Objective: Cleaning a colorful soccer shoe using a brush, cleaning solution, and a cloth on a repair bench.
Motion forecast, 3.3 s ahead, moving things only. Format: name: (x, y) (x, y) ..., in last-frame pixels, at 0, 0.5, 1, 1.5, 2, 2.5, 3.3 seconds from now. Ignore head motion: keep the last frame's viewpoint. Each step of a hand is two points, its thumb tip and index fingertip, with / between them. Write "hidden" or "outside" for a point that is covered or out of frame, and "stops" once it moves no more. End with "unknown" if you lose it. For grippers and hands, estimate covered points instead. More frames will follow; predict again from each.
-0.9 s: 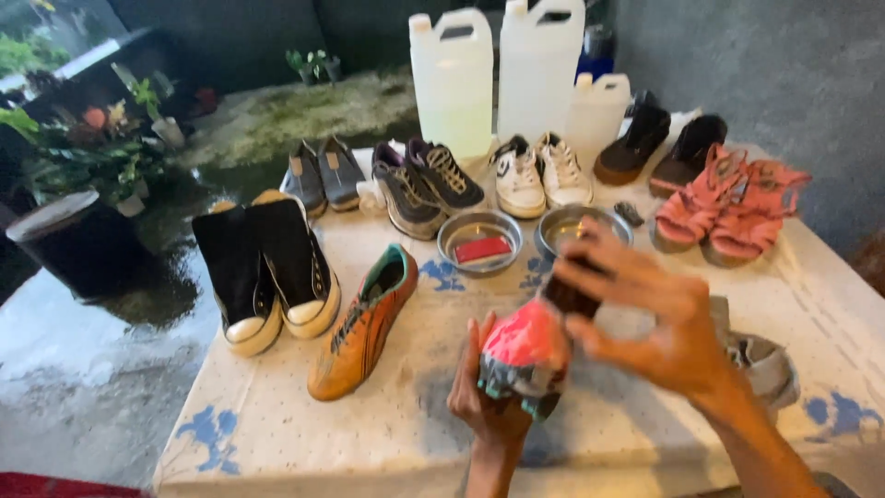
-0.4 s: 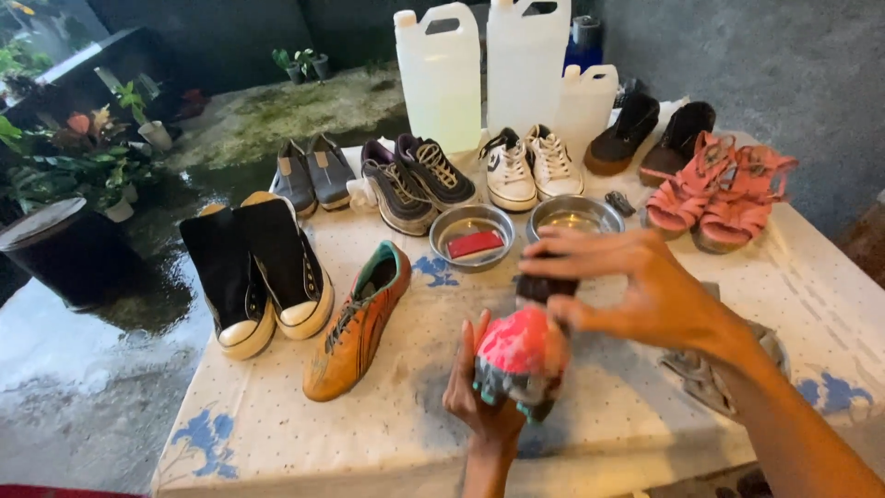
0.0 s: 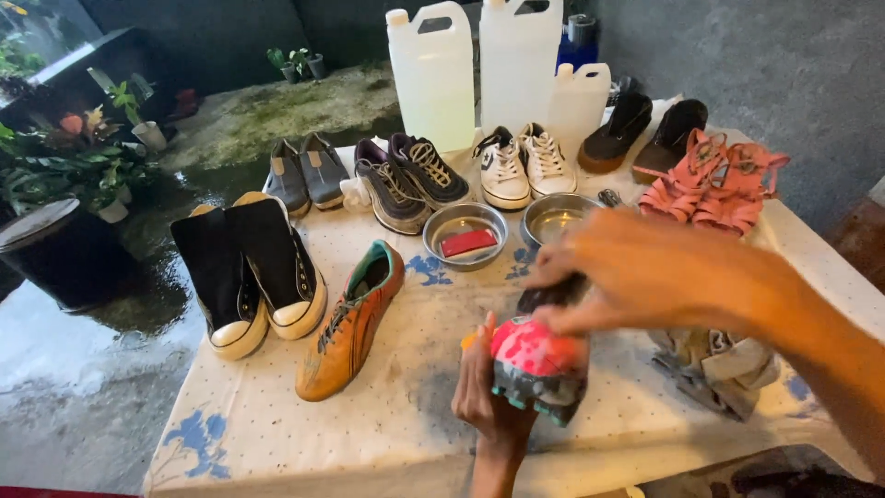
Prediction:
pink and orange soccer shoe: (532, 362) (552, 376) (552, 372) (560, 375) (556, 377) (543, 367) (452, 331)
dark shoe brush: (553, 292) (575, 315) (571, 325) (596, 317) (584, 318) (590, 296) (622, 269)
left hand: (521, 357)/(480, 333) (537, 369)/(512, 351) (541, 368)/(513, 350) (558, 376)/(534, 354) (554, 375)/(522, 352) (533, 353)/(492, 336) (486, 324)/(438, 316)
right hand: (539, 333)/(529, 294) (555, 345)/(579, 328) (565, 355)/(559, 322) (576, 348)/(595, 346) (563, 344)/(589, 349) (580, 332)/(566, 285) (628, 290)/(612, 246)

